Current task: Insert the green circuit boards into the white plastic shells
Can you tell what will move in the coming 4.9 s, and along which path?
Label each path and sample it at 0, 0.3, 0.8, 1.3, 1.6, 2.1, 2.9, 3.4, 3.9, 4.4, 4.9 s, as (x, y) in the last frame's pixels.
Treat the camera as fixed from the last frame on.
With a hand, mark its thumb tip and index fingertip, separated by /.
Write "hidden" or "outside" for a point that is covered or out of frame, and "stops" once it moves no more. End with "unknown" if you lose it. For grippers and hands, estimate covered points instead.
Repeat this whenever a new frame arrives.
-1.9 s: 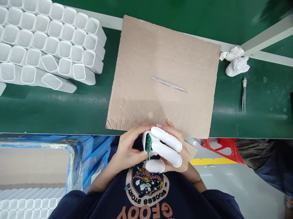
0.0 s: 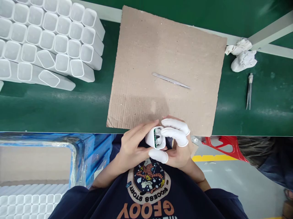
green circuit board: (157, 138) (158, 139) (161, 141) (161, 148) (163, 146) (162, 146) (162, 153) (164, 154) (159, 146) (159, 142) (159, 140)
white plastic shell: (156, 137) (155, 139) (156, 140) (154, 147) (155, 144) (154, 144) (158, 151) (155, 151) (154, 144) (154, 140) (154, 137)
left hand: (166, 148)/(161, 121) (166, 156)/(165, 123) (167, 152)/(164, 121) (163, 173)/(169, 138) (166, 167)/(169, 132) (164, 169)/(168, 132) (164, 180)/(172, 140) (164, 178)/(171, 146) (162, 172)/(163, 135) (167, 155)/(161, 130) (166, 151)/(160, 128)
right hand: (147, 151)/(159, 130) (168, 139)/(163, 129) (172, 152)/(165, 133) (167, 155)/(164, 152) (163, 156)/(163, 154) (165, 156)/(165, 151) unknown

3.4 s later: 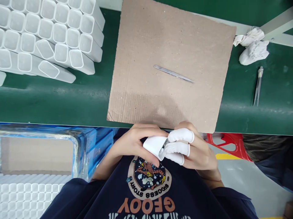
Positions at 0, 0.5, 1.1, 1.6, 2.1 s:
green circuit board: (164, 148) (159, 140) (159, 136) (160, 134) (158, 156)
white plastic shell: (155, 147) (156, 139) (156, 136) (156, 133) (155, 140)
left hand: (164, 172)/(172, 140) (162, 165)/(163, 128) (167, 149)/(162, 123) (166, 146)/(161, 122) (164, 161)/(159, 144)
right hand: (167, 152)/(165, 151) (182, 139)/(183, 138) (158, 144)/(160, 129) (154, 145)/(160, 128) (154, 166)/(157, 155)

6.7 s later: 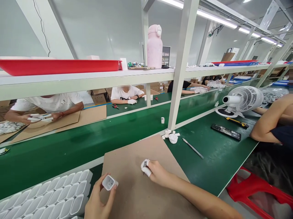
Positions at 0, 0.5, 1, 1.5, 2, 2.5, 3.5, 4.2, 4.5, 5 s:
white plastic shell: (110, 183) (114, 183) (117, 183) (119, 185) (121, 186) (120, 186) stops
metal tweezers: (145, 166) (145, 164) (153, 158) (157, 151) (176, 137) (177, 137) (180, 133) stops
left hand: (113, 182)/(109, 175) (118, 183)/(114, 176) (120, 185)/(117, 176) (122, 186)/(119, 177) (124, 187)/(121, 177) (123, 186)/(120, 177) stops
right hand: (144, 168)/(145, 173) (143, 162)/(142, 166) (149, 155)/(151, 165) (155, 145)/(154, 157) (177, 126)/(175, 134) (178, 129)/(177, 131) (184, 125)/(179, 133) (182, 126)/(178, 134) stops

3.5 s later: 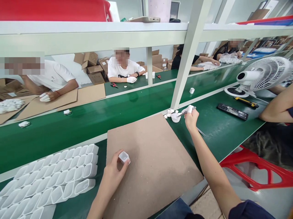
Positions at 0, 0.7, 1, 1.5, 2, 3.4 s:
metal tweezers: (185, 113) (183, 112) (183, 113) (183, 113) (172, 114) (161, 128)
right hand: (190, 104)/(183, 113) (188, 105)/(182, 113) (188, 105)/(182, 113) (187, 105)/(182, 114) (171, 111)/(168, 115) (154, 131)/(158, 132)

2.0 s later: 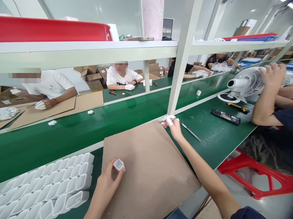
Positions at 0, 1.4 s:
metal tweezers: (168, 120) (158, 135)
right hand: (167, 117)/(165, 121) (151, 137)/(155, 138)

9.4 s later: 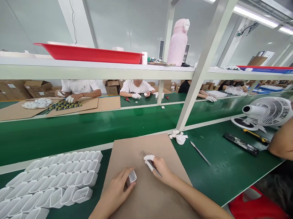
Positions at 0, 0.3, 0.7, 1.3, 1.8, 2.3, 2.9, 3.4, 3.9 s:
white plastic shell: (131, 178) (131, 177) (132, 178) (132, 176) (128, 173) (128, 173) (129, 174) stops
metal tweezers: (151, 164) (150, 163) (151, 163) (152, 152) (151, 153) (147, 165) (152, 162) (158, 155) (156, 156)
left hand: (132, 180)/(136, 170) (132, 180)/(135, 170) (133, 180)/(135, 171) (132, 177)/(134, 169) (130, 173)/(130, 167) (130, 173)/(128, 167) (130, 173)/(130, 167) (131, 177)/(132, 166) (132, 177)/(132, 167)
right hand: (148, 166)/(144, 162) (146, 164)/(143, 164) (147, 163)/(151, 169) (149, 147)/(147, 152) (147, 159)/(149, 159) (146, 173)/(147, 170) (148, 165)/(150, 165) (154, 158)/(155, 157) (152, 161)/(153, 161)

